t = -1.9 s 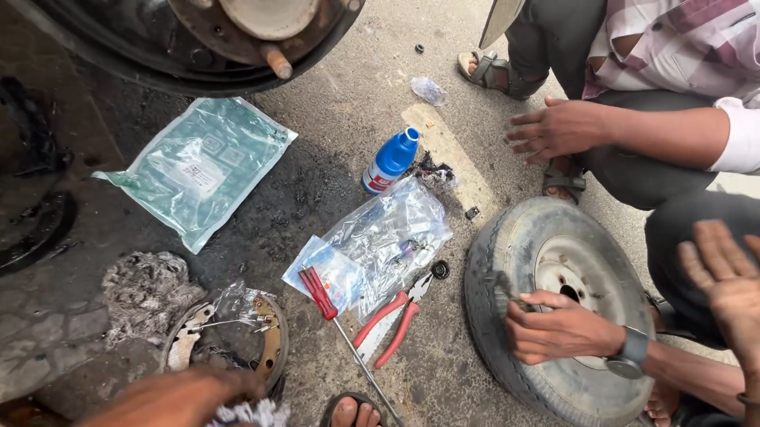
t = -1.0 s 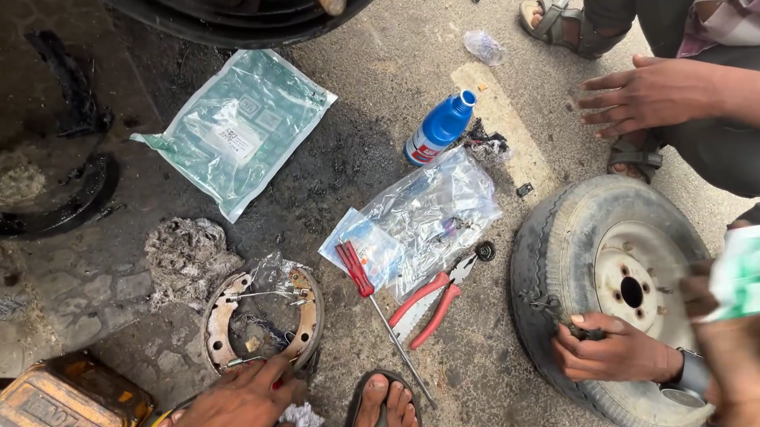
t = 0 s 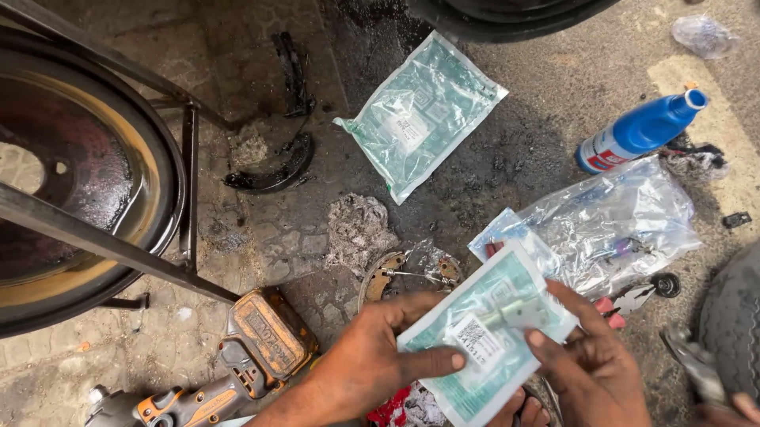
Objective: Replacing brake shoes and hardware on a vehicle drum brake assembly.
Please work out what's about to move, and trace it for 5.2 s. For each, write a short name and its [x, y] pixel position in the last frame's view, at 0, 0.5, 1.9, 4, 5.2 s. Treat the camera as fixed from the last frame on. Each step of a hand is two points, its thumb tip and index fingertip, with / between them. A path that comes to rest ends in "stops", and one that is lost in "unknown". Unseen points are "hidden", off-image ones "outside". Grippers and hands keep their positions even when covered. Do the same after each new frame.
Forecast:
small green parts packet: [487, 334] [498, 347] [504, 369] [516, 339] [504, 328]
shiny silver brake adjuster: [511, 313] hidden hidden hidden [470, 306]
left hand: [459, 361]/[464, 322] [434, 292]/[452, 322] [447, 300]/[449, 352] [454, 301]/[468, 337] [432, 288]/[435, 288]
right hand: [533, 345]/[543, 291] [494, 368]/[498, 331] [341, 416]/[354, 397] unknown

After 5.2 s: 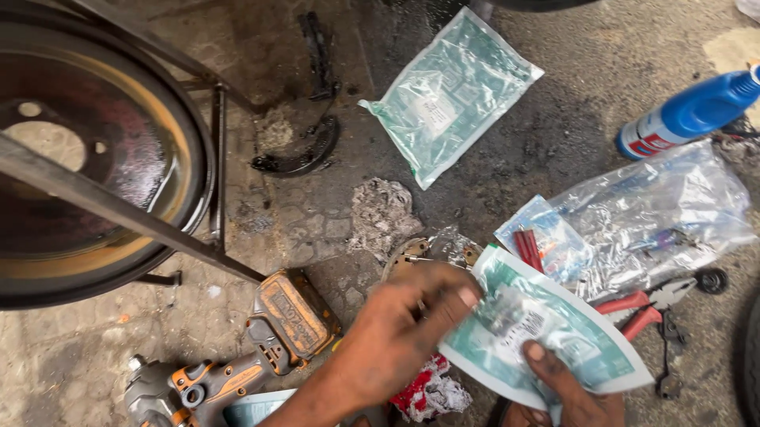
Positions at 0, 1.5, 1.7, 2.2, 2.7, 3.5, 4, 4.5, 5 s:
small green parts packet: [540, 334] [501, 400] stops
shiny silver brake adjuster: [505, 311] [464, 308] [441, 298] [434, 282] [451, 282] [462, 280] [427, 272] [433, 282] [440, 290]
curved tan brake shoe: [489, 276] [489, 276] [489, 276] [496, 291] [487, 302] [479, 303] [484, 306] stops
left hand: [463, 290]/[466, 288] [455, 310]/[455, 301] [429, 311]/[427, 305] [416, 294]/[415, 277] [429, 291]/[427, 268] [441, 290]/[435, 291] [418, 282]/[417, 284] [426, 294]/[427, 274] [429, 301]/[434, 282]

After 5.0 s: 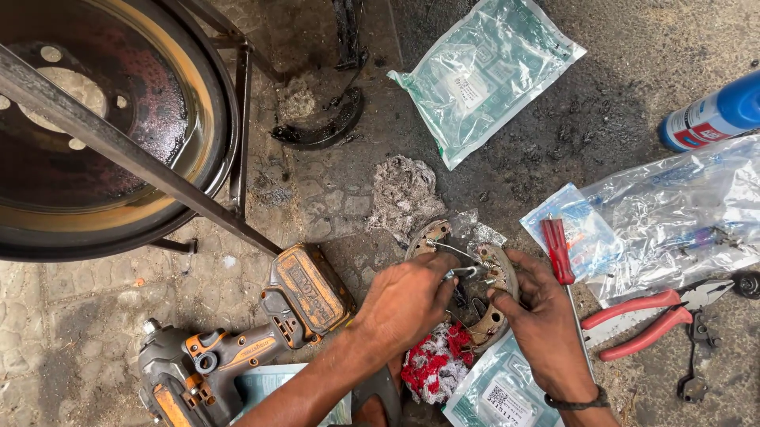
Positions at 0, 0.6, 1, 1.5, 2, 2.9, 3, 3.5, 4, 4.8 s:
shiny silver brake adjuster: [458, 273] [464, 280] [462, 299] [516, 293] [525, 281] [529, 287] [564, 284] [569, 252] [590, 269] [555, 258]
old dark brake adjuster: [697, 356] [697, 356] [697, 356] [697, 356] [697, 356] [715, 343] [694, 334] [668, 301] [714, 316] [692, 304]
curved tan brake shoe: [501, 297] [501, 301] [504, 300] [529, 295] stops
left hand: [447, 284]/[453, 265] [448, 286]/[456, 273] [455, 308]/[458, 300] [502, 290]/[501, 272] [510, 242]/[507, 246] [592, 295]/[580, 284] [623, 300]/[612, 273] [632, 250]/[617, 257] [638, 290]/[631, 285] [605, 264]/[592, 269]
right hand: [491, 294]/[505, 255] [492, 298]/[504, 261] [499, 296]/[510, 261] [516, 313]/[509, 293] [518, 305]/[514, 287] [711, 365]/[717, 367] [691, 362]/[690, 360] [614, 333]/[616, 323] [621, 335]/[625, 328] [613, 330]/[612, 321]

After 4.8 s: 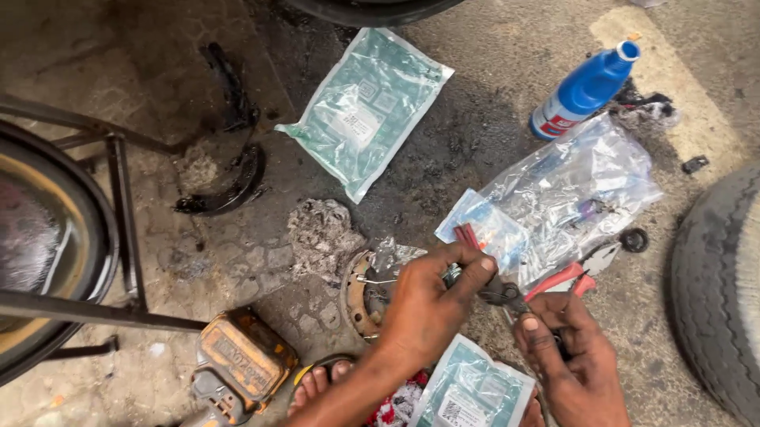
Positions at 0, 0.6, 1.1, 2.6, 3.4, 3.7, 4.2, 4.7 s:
shiny silver brake adjuster: [452, 274] [393, 316] [360, 359] [366, 307] [372, 295] [374, 296] [370, 298] [358, 296]
old dark brake adjuster: [513, 302] [641, 331] stops
red-handled pliers: [575, 275] [575, 275] [575, 275] [628, 314] [451, 331] [453, 335] [513, 348] [487, 331]
left hand: [490, 270]/[486, 275] [354, 249]/[401, 246] [349, 289]/[372, 289] [359, 283]/[364, 263] [363, 279]/[378, 262] [364, 282]/[377, 263] [361, 287]/[372, 265] [349, 278]/[362, 261]
right hand: [532, 323]/[531, 314] [451, 371]/[441, 350] outside/[397, 390] [626, 294]/[593, 275] [482, 369]/[464, 352] [488, 383]/[469, 347] [483, 359]/[474, 359] [481, 388]/[467, 362]

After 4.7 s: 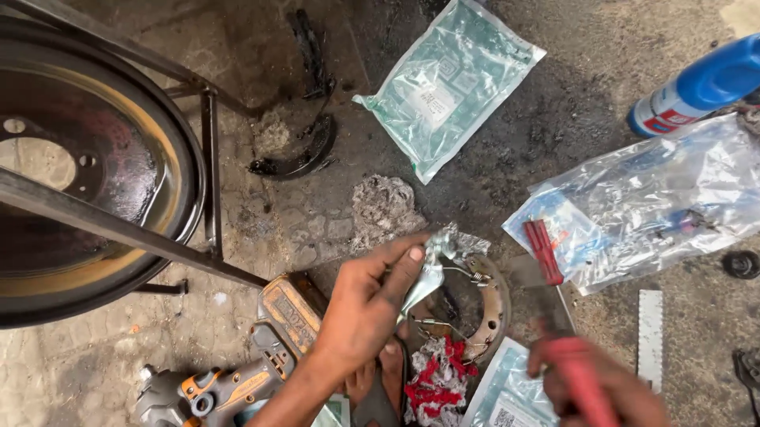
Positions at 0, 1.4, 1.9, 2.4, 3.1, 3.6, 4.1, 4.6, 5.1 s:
shiny silver brake adjuster: [425, 275] [422, 292] [416, 300] [416, 300] [426, 285] [432, 293] [431, 295] [435, 292] [456, 295]
red-handled pliers: [560, 338] [674, 345] stops
curved tan brake shoe: [493, 308] [491, 311] [489, 310] [480, 314] [489, 314] [485, 310] [471, 303] [475, 305] [486, 306]
left hand: [420, 256]/[433, 240] [413, 285]/[413, 258] [421, 310]/[408, 296] [423, 311]/[408, 305] [434, 294]/[418, 288] [439, 302]/[424, 294] [432, 312]/[426, 298] [432, 304]/[441, 296] [443, 321]/[451, 313]
right hand: [539, 395]/[528, 365] [495, 315]/[513, 306] [488, 303]/[502, 272] [484, 311]/[488, 274] [500, 310]/[510, 269] [493, 309]/[504, 266] [476, 310]/[487, 265] [481, 311]/[487, 266] [496, 313]/[503, 267]

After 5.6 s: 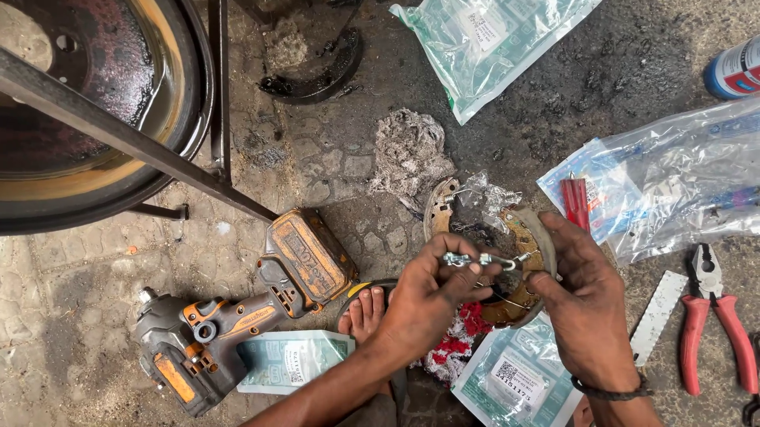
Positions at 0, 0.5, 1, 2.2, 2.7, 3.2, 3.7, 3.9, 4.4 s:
shiny silver brake adjuster: [475, 260] [469, 244] [480, 255] [487, 275] [485, 269] [481, 267] [495, 251] [495, 236] [491, 231]
curved tan brake shoe: [534, 263] [539, 263] [547, 252] [535, 260] [537, 264] [534, 272] [534, 278] [543, 273] [549, 272]
curved tan brake shoe: [438, 217] [438, 217] [438, 217] [438, 217] [438, 217] [438, 217] [438, 217] [438, 217] [463, 246]
left hand: [476, 270]/[479, 261] [466, 250]/[466, 242] [477, 265]/[478, 256] [495, 290]/[493, 282] [486, 276]/[486, 272] [475, 278]/[466, 272] [489, 250]/[487, 233] [487, 252]/[500, 230] [443, 208]/[468, 183]
right hand: [531, 278]/[544, 219] [530, 275]/[551, 219] [536, 271]/[566, 213] [531, 273]/[554, 226] [526, 275]/[552, 227] [521, 274]/[547, 229] [519, 271]/[539, 228] [530, 263]/[549, 226] [536, 259]/[561, 226]

